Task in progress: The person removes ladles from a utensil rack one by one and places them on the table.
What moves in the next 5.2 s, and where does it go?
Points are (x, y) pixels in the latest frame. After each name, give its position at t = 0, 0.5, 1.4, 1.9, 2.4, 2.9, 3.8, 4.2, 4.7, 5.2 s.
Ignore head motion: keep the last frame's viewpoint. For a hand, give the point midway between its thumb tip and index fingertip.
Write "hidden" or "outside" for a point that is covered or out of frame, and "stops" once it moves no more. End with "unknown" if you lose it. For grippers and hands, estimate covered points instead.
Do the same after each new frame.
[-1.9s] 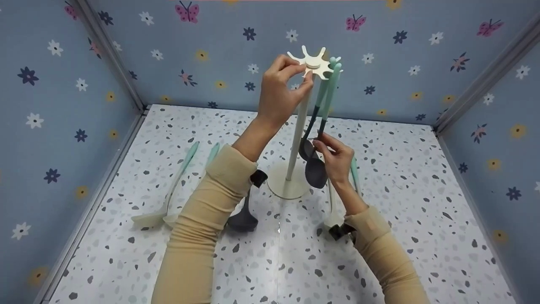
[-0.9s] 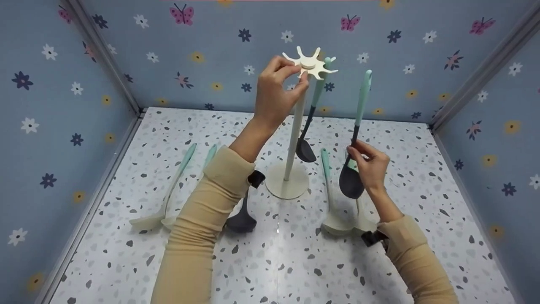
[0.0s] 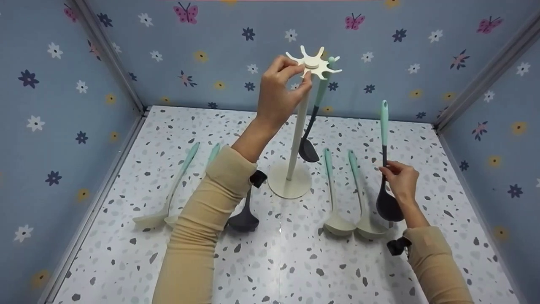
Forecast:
black ladle with mint handle: (385, 155) (389, 170) (389, 185) (386, 190) (384, 190) (384, 190) hidden hidden (385, 192) (385, 192)
right hand: (376, 160) (381, 172) (383, 188) (381, 192) (381, 194) (380, 194) (352, 156) (336, 143) (319, 130) (307, 124)

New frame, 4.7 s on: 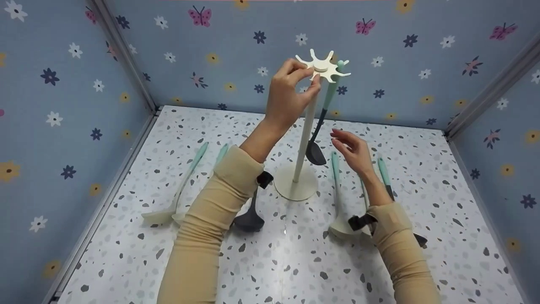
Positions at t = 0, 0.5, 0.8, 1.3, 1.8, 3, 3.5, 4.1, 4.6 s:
black ladle with mint handle: (322, 116) (322, 116) (323, 117) (324, 117) (327, 118) (356, 115) (381, 127) (401, 139) (414, 153)
right hand: (327, 133) (315, 126) (310, 126) (309, 127) (313, 130) (343, 127) (370, 135) (392, 146) (406, 159)

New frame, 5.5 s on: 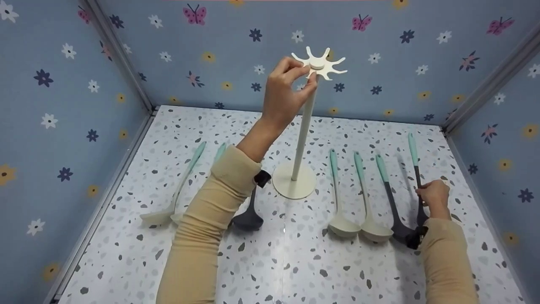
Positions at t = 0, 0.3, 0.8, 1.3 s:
black ladle with mint handle: (417, 178) (419, 186) (417, 192) (416, 195)

